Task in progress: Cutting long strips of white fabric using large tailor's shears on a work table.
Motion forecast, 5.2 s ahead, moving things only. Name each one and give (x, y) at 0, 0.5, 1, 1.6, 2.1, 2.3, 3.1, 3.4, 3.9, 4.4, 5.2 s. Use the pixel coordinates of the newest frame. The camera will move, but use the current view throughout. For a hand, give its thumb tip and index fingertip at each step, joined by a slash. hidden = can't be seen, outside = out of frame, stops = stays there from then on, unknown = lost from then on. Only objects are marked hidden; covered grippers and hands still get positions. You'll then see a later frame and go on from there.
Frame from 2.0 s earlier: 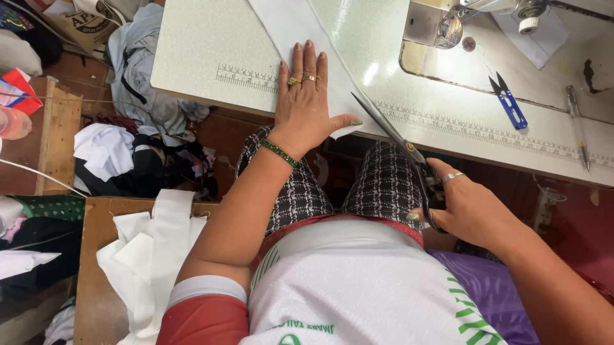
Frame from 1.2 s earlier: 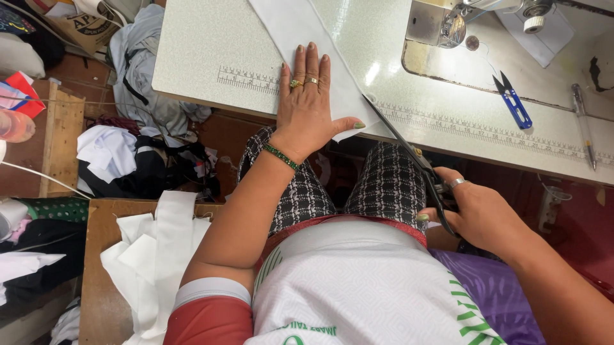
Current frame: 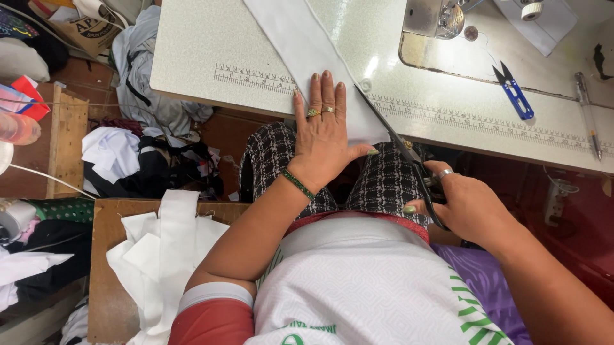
large black tailor's shears: (409, 151) (407, 153) (401, 146) (401, 148) (399, 145) (405, 155) (406, 155) (397, 146) (397, 144) (401, 152) (390, 141)
long white fabric strip: (315, 58) (315, 59) (326, 74) (335, 88) (343, 99) (344, 99) (348, 113) (354, 124) (361, 134) (354, 132) (360, 129)
left hand: (374, 148)/(341, 81) (361, 115)/(331, 75) (361, 120)/(322, 61) (367, 140)/(331, 77) (374, 159)/(341, 94) (363, 131)/(339, 94) (363, 131)/(324, 71) (371, 151)/(334, 88) (379, 166)/(344, 101) (359, 116)/(324, 55) (378, 163)/(340, 100)
right hand: (407, 206)/(428, 166) (404, 204)/(423, 165) (395, 202)/(414, 161) (397, 202)/(416, 164) (389, 201)/(416, 159) (399, 204)/(422, 174) (406, 207)/(421, 176) (386, 198)/(409, 159) (383, 199)/(405, 156) (400, 204)/(412, 177) (380, 188)/(401, 158)

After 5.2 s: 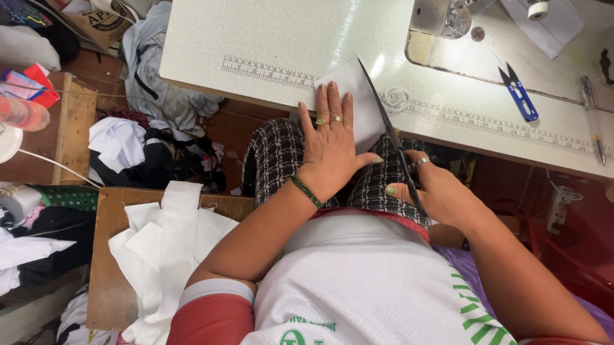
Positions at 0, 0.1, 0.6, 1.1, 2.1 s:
large black tailor's shears: (394, 137) (395, 138) (393, 136) (393, 134) (489, 163)
long white fabric strip: (365, 125) (364, 125) (367, 126) (368, 124) (350, 115)
left hand: (382, 159)/(347, 95) (381, 160)/(347, 95) (382, 170)/(351, 105) (381, 173)/(353, 109) (355, 123)/(333, 68)
right hand: (382, 183)/(405, 155) (379, 187)/(403, 157) (385, 179)/(402, 156) (385, 177)/(404, 157) (505, 221)/(497, 190)

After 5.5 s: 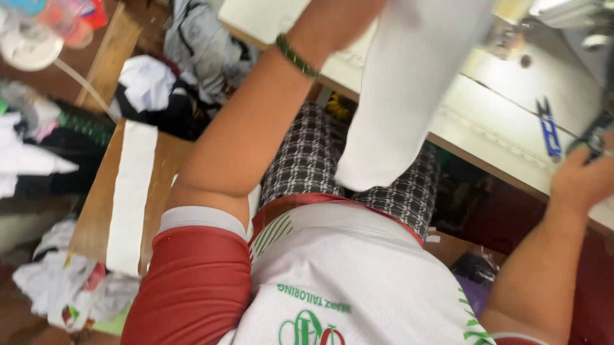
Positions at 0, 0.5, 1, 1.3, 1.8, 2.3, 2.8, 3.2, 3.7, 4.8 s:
large black tailor's shears: (595, 129) outside (594, 194) (467, 191) (453, 144) (454, 142) (455, 151) (449, 149) (446, 141) (445, 154)
long white fabric strip: hidden (399, 36) (401, 8) (396, 9) (394, 19) (395, 18) (396, 22) (395, 32) (396, 44) (406, 58)
right hand: (586, 151)/(603, 134) (589, 152)/outside (575, 265)/outside (479, 256)/(474, 215) (444, 202)/(468, 159) (444, 198)/(462, 158) (444, 202)/(459, 177) (435, 198)/(459, 169) (427, 191)/(455, 161) (438, 200)/(439, 186)

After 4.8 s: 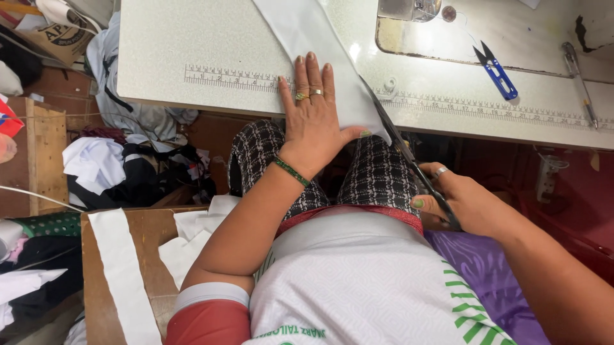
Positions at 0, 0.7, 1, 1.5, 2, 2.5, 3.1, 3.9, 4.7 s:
large black tailor's shears: (403, 146) (399, 139) (402, 143) (394, 134) (394, 133) (391, 132) (390, 132) (388, 132) (385, 125)
long white fabric strip: (328, 62) (337, 80) (336, 80) (342, 99) (354, 111) (359, 117) (348, 108) (355, 114) (357, 115)
left hand: (368, 130)/(327, 63) (382, 158)/(343, 91) (376, 152)/(348, 94) (367, 117)/(324, 54) (374, 134)/(335, 71) (385, 156)/(345, 92) (364, 113)/(324, 51) (373, 137)/(336, 75) (376, 155)/(343, 90)
right hand: (412, 199)/(410, 176) (395, 190)/(408, 157) (401, 191)/(414, 167) (392, 193)/(414, 151) (392, 190)/(409, 153) (387, 181)/(404, 152) (391, 189)/(402, 153) (391, 188)/(403, 165) (385, 174)/(395, 160)

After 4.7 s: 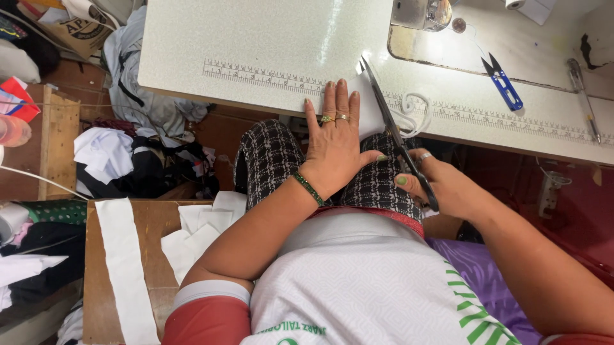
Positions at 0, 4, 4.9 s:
large black tailor's shears: (393, 128) (441, 138) (364, 193)
long white fabric strip: (368, 115) (129, 265) (129, 265)
long white fabric strip: hidden (220, 271) (248, 230)
left hand: (383, 157)/(354, 92) (213, 216)/(214, 206) (275, 191)/(294, 177)
right hand: (392, 175)/(401, 164) (435, 179)/(428, 139) (414, 238)/(374, 198)

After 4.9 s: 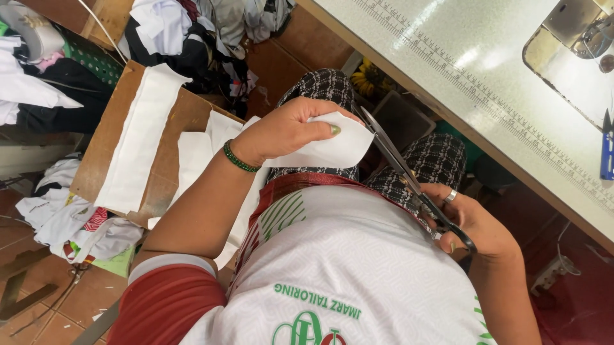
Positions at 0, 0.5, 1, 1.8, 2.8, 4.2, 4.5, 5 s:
large black tailor's shears: (409, 178) (484, 176) (539, 182) (512, 194) (503, 111) (500, 163) (499, 171) (492, 161)
long white fabric strip: (288, 155) (281, 145) (369, 107) (495, 53) (498, 53) outside outside (468, 8)
left hand: (336, 130)/(360, 125) (324, 103)/(339, 88) outside (486, 49)/(505, 13) (526, 16)/(495, 32) (476, 109)/(480, 20) (478, 113)/(481, 23) (473, 130)/(482, 42)
right hand: (440, 241)/(411, 190) (495, 248)/(479, 201) (525, 247)/(521, 203) (512, 262)/(504, 221) (556, 177)/(467, 139) (478, 220)/(495, 182) (483, 220)/(493, 202) (474, 205)/(482, 194)

